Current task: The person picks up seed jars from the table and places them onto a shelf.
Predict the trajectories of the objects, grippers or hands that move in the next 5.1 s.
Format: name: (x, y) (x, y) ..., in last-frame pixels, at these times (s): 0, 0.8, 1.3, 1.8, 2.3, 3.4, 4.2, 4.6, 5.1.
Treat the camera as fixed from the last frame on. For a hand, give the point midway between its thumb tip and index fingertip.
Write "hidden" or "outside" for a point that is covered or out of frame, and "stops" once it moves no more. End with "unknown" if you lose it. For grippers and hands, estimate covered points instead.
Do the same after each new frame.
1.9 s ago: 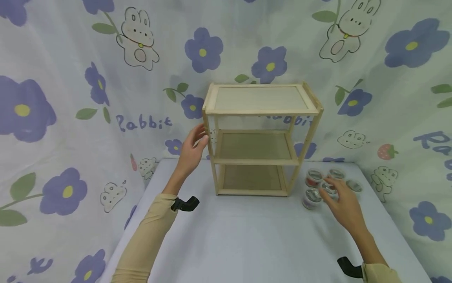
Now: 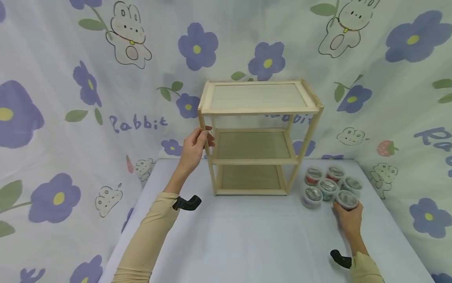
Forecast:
seed jar with purple label: (346, 201) (355, 198) (362, 161) (336, 97) (268, 75) (224, 86) stops
right hand: (341, 202) (350, 199) (351, 159) (322, 97) (258, 71) (218, 84) (221, 86) (233, 88) (252, 87)

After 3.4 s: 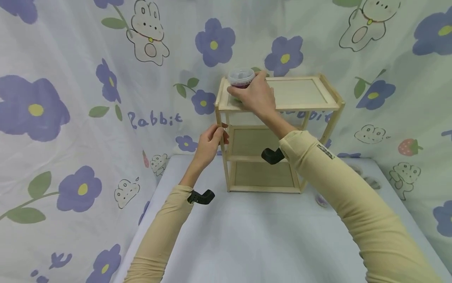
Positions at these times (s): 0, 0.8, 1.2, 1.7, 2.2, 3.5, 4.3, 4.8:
seed jar with purple label: (322, 201) (322, 201) (322, 201) (322, 201) (322, 201) (322, 201) (332, 192) (331, 193)
right hand: (235, 80) (239, 82) (251, 85) (272, 83) (326, 87) (338, 204) (322, 198) (323, 196)

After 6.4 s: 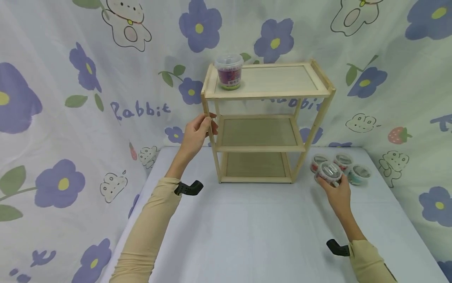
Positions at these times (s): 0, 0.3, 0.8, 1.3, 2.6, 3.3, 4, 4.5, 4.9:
seed jar with purple label: (328, 174) (339, 157) (352, 131) (360, 97) (313, 56) (301, 68) stops
right hand: (322, 174) (332, 157) (345, 130) (353, 96) (303, 54) (292, 67) (294, 69) (326, 62) (347, 81)

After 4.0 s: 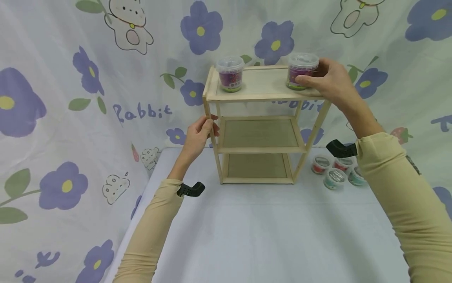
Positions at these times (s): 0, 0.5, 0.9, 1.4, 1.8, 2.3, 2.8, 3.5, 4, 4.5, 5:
seed jar with teal label: (334, 179) (334, 179) (334, 179) (334, 179) (334, 179) (334, 179) (336, 179) (337, 179) (337, 180) (329, 180) (316, 177)
right hand: (295, 71) (326, 63) (347, 82) (343, 128) (340, 152) (338, 167) (332, 173) (331, 177) (332, 179) (323, 178) (308, 174)

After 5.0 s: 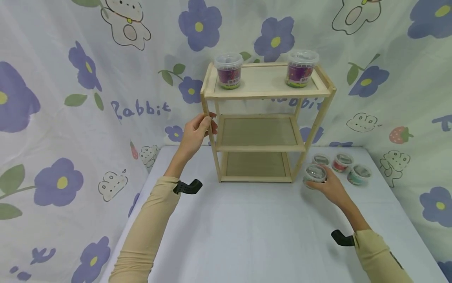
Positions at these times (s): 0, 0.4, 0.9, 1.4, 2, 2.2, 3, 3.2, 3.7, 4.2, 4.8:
seed jar with teal label: (314, 176) (297, 165) (272, 145) (245, 129) (231, 128) stops
right hand: (307, 173) (287, 163) (262, 142) (238, 126) (223, 125) (222, 126) (226, 126) (232, 127) (262, 138) (306, 160) (349, 174)

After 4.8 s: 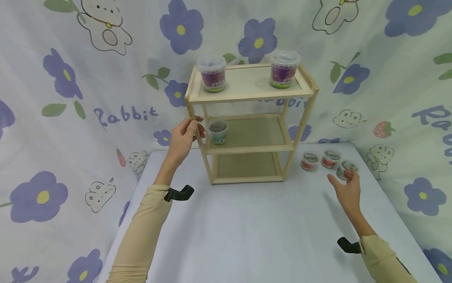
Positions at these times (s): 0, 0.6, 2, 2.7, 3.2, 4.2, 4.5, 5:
seed jar with teal label: (346, 170) (347, 170) (348, 171) (344, 178) (330, 173) (278, 147) (271, 133) (269, 128)
right hand: (337, 171) (348, 171) (345, 171) (340, 178) (324, 171) (273, 144) (264, 128) (264, 124)

